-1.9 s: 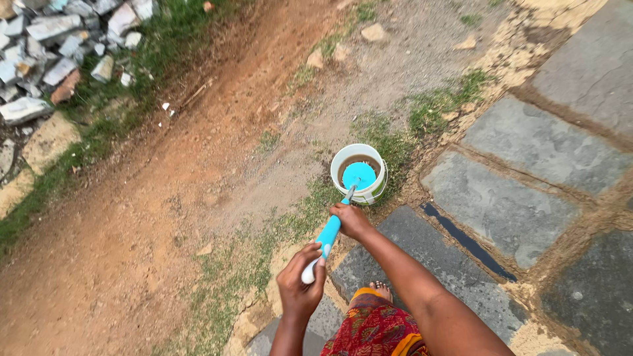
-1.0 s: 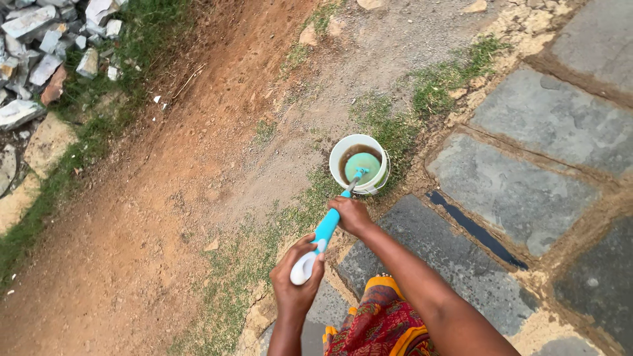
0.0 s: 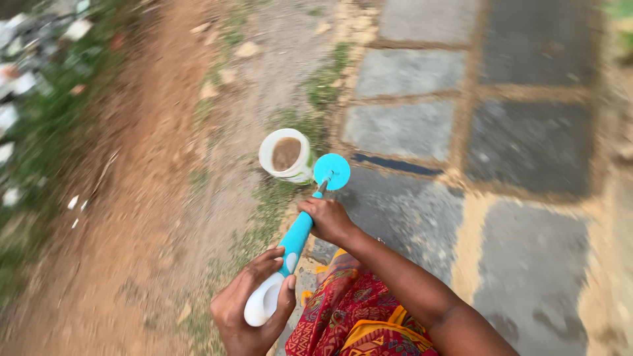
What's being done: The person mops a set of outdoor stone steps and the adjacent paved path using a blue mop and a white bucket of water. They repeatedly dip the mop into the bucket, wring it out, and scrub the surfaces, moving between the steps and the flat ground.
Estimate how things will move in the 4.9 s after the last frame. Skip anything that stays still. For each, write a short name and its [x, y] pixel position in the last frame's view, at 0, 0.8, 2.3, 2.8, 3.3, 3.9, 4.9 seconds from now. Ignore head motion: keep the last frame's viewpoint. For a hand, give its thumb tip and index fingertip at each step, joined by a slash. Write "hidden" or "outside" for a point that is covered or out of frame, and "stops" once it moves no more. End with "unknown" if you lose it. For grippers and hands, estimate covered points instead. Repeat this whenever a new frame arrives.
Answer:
blue mop: [304, 222] outside outside outside outside outside outside
left hand: [290, 274]/[278, 262] outside outside outside outside outside outside
right hand: [306, 219]/[305, 214] outside outside outside outside outside outside

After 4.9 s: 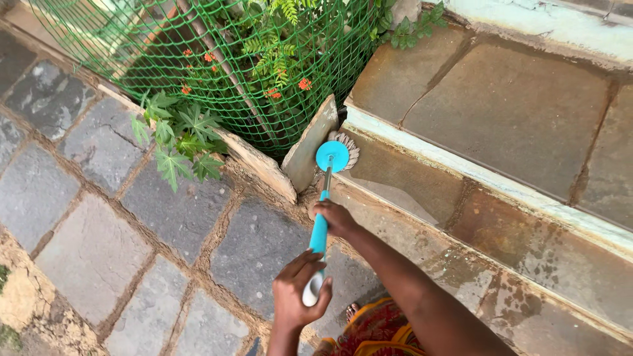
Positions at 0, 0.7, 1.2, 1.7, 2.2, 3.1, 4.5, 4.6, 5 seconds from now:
blue mop: [321, 220] [387, 272] outside [429, 329] outside outside [417, 354] [403, 343] [381, 349]
left hand: [326, 278]/[324, 265] [349, 337]/[357, 319] outside outside outside outside outside outside outside
right hand: [320, 221]/[317, 216] [385, 268]/[386, 256] [491, 344]/[497, 333] [414, 302]/[417, 297] [492, 353]/[495, 344] outside [401, 339]/[404, 317] [388, 344]/[396, 317] [367, 338]/[367, 325]

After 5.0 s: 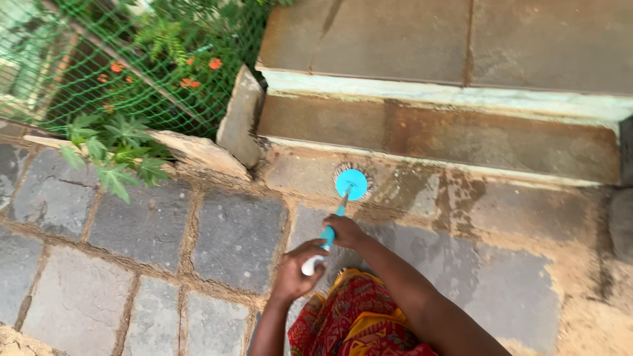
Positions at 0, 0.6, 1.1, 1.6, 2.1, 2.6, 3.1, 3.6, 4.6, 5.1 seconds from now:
blue mop: [330, 230] [421, 249] [423, 242] [304, 209] [249, 194] [250, 206] [277, 226] [364, 268] [346, 320] outside
left hand: [323, 264]/[328, 256] [404, 277]/[408, 266] [403, 257]/[411, 250] [277, 231]/[284, 222] [235, 217]/[238, 208] [242, 231]/[245, 222] [261, 254]/[267, 245] [363, 290]/[365, 285] outside outside
right hand: [330, 239]/[325, 228] [414, 256]/[413, 240] [415, 244]/[416, 232] [306, 219]/[306, 208] [257, 210]/[251, 201] [256, 219]/[251, 213] [284, 234]/[280, 226] [359, 280]/[356, 261] [340, 310]/[342, 300] outside

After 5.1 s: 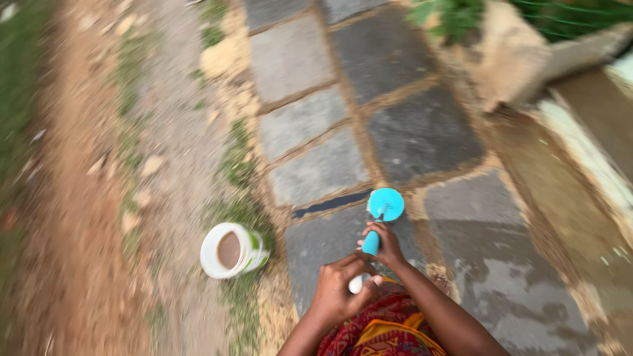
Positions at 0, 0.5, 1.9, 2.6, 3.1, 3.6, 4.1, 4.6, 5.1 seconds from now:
blue mop: [373, 237] [216, 250] [180, 240] [198, 238] [157, 253] [184, 246] [201, 237] [172, 246] [197, 238]
left hand: [378, 282]/[373, 275] [209, 298]/[203, 293] [158, 254]/[156, 251] [176, 249]/[178, 245] [124, 280]/[123, 275] [159, 263]/[160, 260] [177, 252]/[178, 248] [140, 266]/[143, 260] [174, 248]/[172, 241]
right hand: [360, 246]/[366, 234] [229, 252]/[225, 249] [205, 250]/[198, 245] [219, 244]/[215, 242] [184, 260]/[177, 256] [207, 251]/[200, 248] [219, 239]/[219, 241] [199, 255]/[191, 251] [218, 247]/[212, 243]

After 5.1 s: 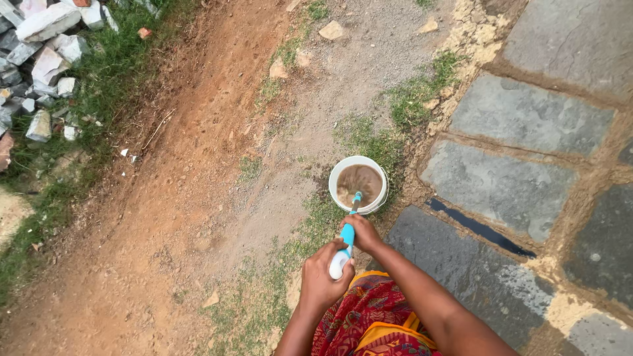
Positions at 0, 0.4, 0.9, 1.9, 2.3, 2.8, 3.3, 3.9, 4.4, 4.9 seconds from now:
blue mop: [348, 230] [336, 234] [329, 262] outside outside outside outside outside outside outside
left hand: [350, 263]/[345, 246] [325, 276]/[328, 262] [311, 321]/[310, 306] outside outside outside outside outside outside outside
right hand: [346, 234]/[342, 227] [333, 233]/[328, 224] [324, 254]/[321, 246] outside outside outside outside outside outside outside

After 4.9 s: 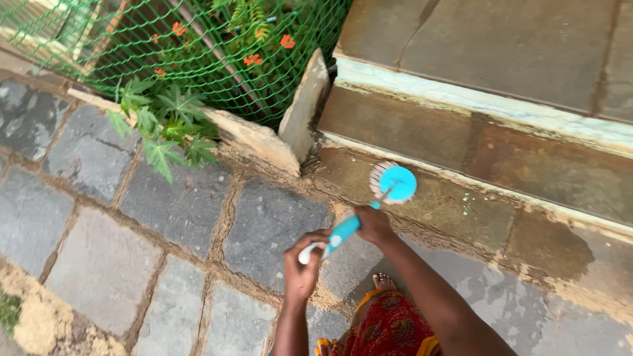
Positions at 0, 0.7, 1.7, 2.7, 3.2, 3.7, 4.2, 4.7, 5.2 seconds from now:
blue mop: [353, 222] [369, 287] [352, 345] outside [489, 353] outside outside outside outside
left hand: [319, 247]/[328, 241] [340, 332]/[349, 323] outside outside outside outside outside outside outside
right hand: [357, 226]/[355, 216] [367, 285]/[370, 268] [349, 329]/[348, 317] [494, 352]/[503, 341] [460, 327]/[464, 317] [550, 353]/[551, 341] outside outside outside

